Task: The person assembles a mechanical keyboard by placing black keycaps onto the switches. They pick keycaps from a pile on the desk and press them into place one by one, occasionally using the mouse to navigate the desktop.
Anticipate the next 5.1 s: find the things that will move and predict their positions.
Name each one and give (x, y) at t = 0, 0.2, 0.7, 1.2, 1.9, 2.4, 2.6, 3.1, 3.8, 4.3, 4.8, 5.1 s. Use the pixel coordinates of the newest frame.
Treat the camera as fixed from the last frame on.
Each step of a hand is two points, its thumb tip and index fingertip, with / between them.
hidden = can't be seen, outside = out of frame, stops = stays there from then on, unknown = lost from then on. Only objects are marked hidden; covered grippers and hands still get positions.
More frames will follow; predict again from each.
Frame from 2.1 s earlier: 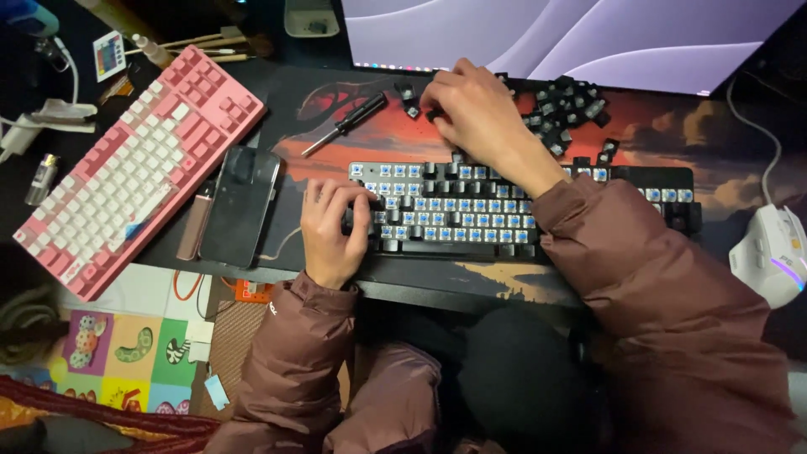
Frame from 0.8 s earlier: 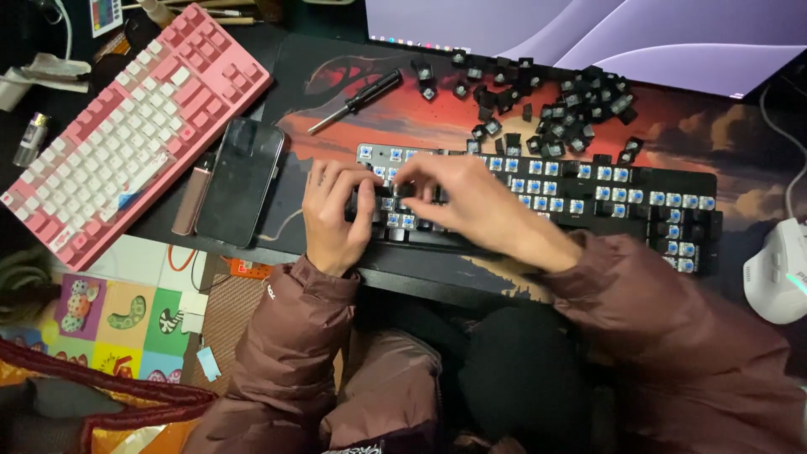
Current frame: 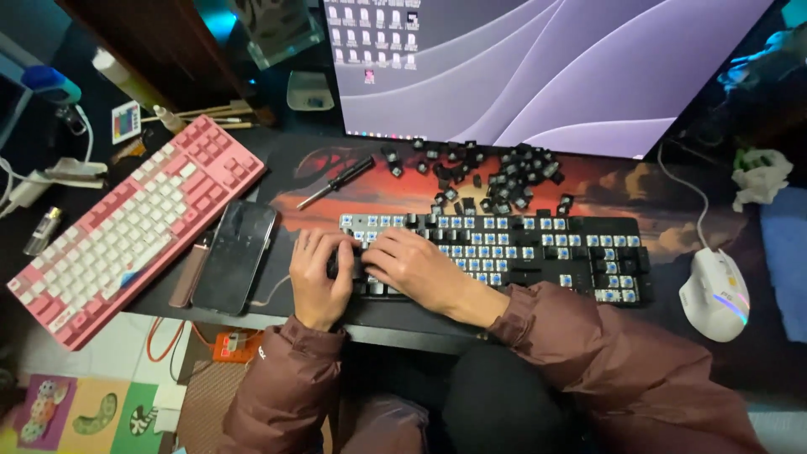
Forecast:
black keycap: hidden hidden hidden hidden (492, 187) (455, 186) (451, 196) (418, 236) (413, 256) stops
left hand: (346, 239)/(359, 246) (346, 238)/(360, 246) (346, 238)/(358, 247) (351, 245)/(362, 250) (373, 262)/(361, 229) (374, 263)/(365, 233) (374, 263)/(365, 234) (367, 258)/(366, 236) (379, 268)/(393, 257) (392, 274)/(400, 258) stops
right hand: (365, 266)/(368, 261) (365, 266)/(372, 264) (365, 266)/(378, 267) (381, 275)/(374, 270) (488, 197)/(489, 179) (463, 198)/(446, 180) (463, 210)/(443, 188) (429, 245)/(411, 226) (421, 265)/(416, 255) (421, 262)/(419, 257) (420, 259)/(421, 258) (416, 259)/(416, 253)

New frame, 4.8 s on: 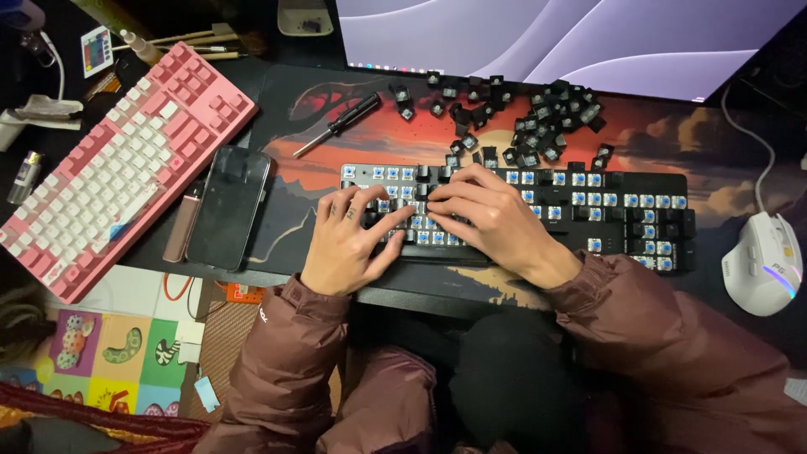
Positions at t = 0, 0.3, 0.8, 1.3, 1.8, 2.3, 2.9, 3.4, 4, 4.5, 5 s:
white wired mouse: (763, 264) (763, 264) (763, 264) (766, 263) (762, 263) (763, 262) (761, 261) (762, 263) (792, 264) stops
black keycap: hidden hidden hidden hidden hidden hidden hidden hidden hidden (571, 107) (594, 88)
left hand: (404, 228)/(410, 210) (402, 227)/(410, 209) (394, 223)/(404, 195) (390, 220)/(397, 202) (389, 219)/(396, 204) (389, 218)/(396, 203) (388, 217)/(395, 204) (388, 218)/(394, 204) (388, 219)/(394, 206) (386, 213)/(395, 208) (386, 209)/(397, 205)
right hand: (433, 211)/(434, 209) (429, 211)/(429, 204) (629, 211)/(634, 181) (744, 267)/(778, 230) (747, 269)/(767, 231) (742, 270)/(768, 229) (744, 267)/(769, 230) (744, 271)/(766, 234) (647, 202)/(650, 165) (576, 117)/(574, 105) (591, 104)/(588, 72)

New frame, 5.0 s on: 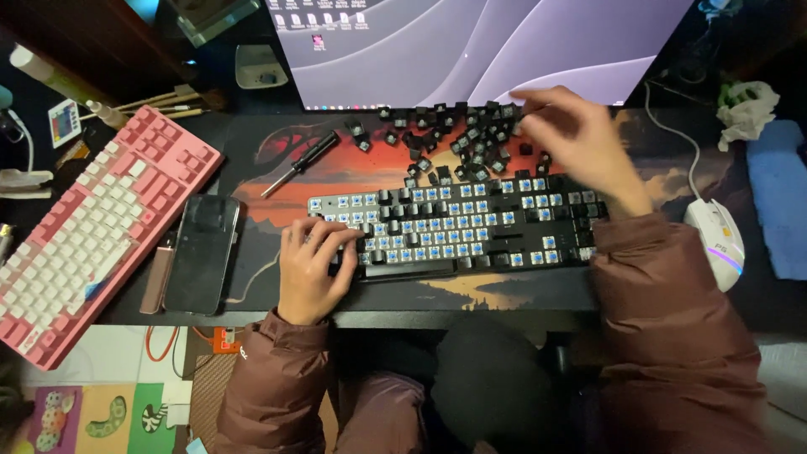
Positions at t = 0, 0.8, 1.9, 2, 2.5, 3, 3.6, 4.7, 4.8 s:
black keycap: (518, 111) (540, 138) (593, 222) (596, 221) (589, 224) hidden hidden hidden hidden
black keycap: (526, 149) (526, 149) (526, 149) (526, 149) (526, 149) (556, 131) (607, 235) hidden hidden
right hand: (519, 124)/(511, 98) (550, 149)/(541, 124) (607, 233)/(602, 214) (611, 233)/(604, 215) (597, 215)/(607, 212) (557, 139)/(558, 128) (613, 233)/(619, 228) (515, 156)/(524, 134) (503, 155)/(507, 138)

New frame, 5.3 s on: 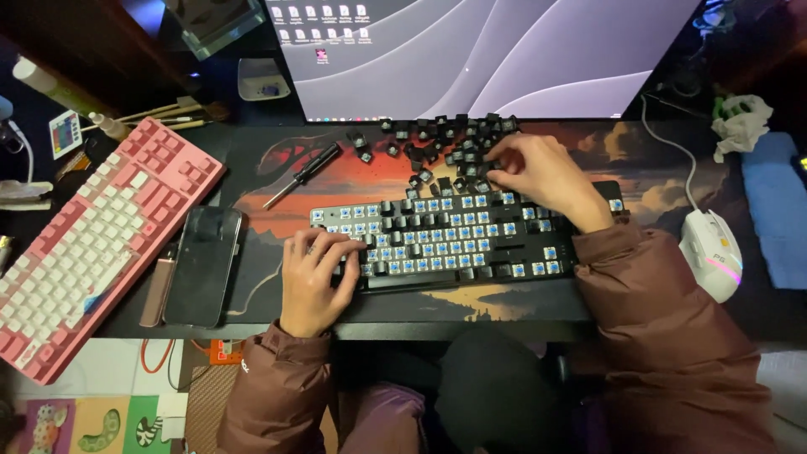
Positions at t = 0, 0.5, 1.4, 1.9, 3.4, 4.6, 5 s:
black keycap: (493, 165) (495, 149) (522, 135) (560, 261) stops
black keycap: hidden hidden hidden hidden hidden (531, 134) (561, 134)
right hand: (494, 180)/(491, 162) (502, 160)/(498, 145) (516, 149)/(525, 113) (558, 265)/(562, 251) (563, 275)/(567, 272) (536, 145)/(536, 127) (570, 135)/(561, 117)

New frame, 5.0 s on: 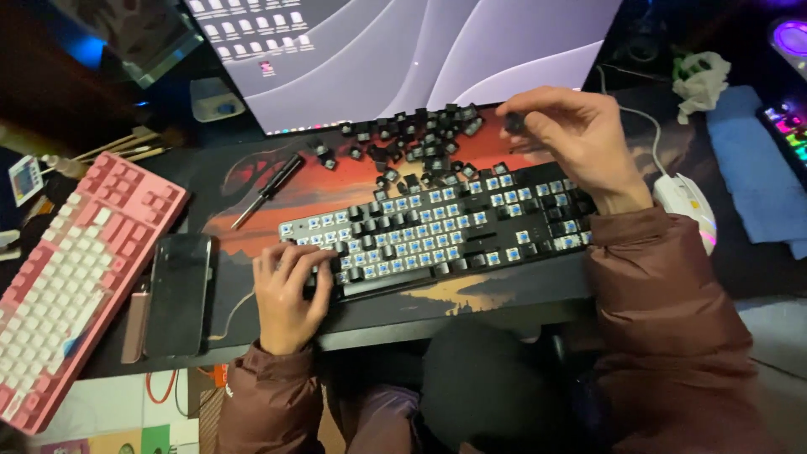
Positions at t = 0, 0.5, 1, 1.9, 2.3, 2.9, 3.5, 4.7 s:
black keycap: (514, 122) (532, 136) (584, 196) (562, 204) (563, 203) hidden hidden hidden
black keycap: (499, 169) (499, 169) (499, 169) (499, 169) (499, 169) (496, 166) (506, 164) (599, 240)
left hand: (327, 267)/(332, 253) (327, 265)/(332, 252) (328, 253)/(341, 252) (332, 266)/(336, 253) (332, 269)/(336, 254) (301, 255)/(306, 239) (296, 251)/(309, 244) (313, 258)/(316, 248)
right hand: (523, 122)/(513, 105) (532, 152)/(529, 117) (576, 206)/(592, 170) (567, 209)/(565, 204) (566, 205)/(575, 210) (490, 172)/(507, 168) (517, 172)/(504, 151) (609, 259)/(605, 240)

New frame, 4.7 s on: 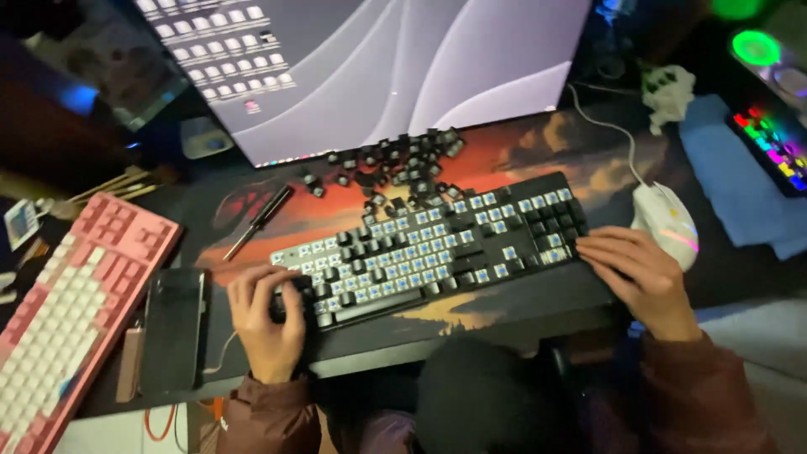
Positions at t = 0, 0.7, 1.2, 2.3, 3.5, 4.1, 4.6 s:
white wired mouse: (667, 224) (650, 219) (646, 222) (646, 214) (642, 225) (645, 230) (641, 217)
right hand: (588, 266)/(581, 248) (635, 223)/(649, 182) (636, 228)/(637, 197) (633, 220)/(642, 189) (639, 235)/(633, 199) (640, 240)/(636, 204) (623, 209)/(627, 178)

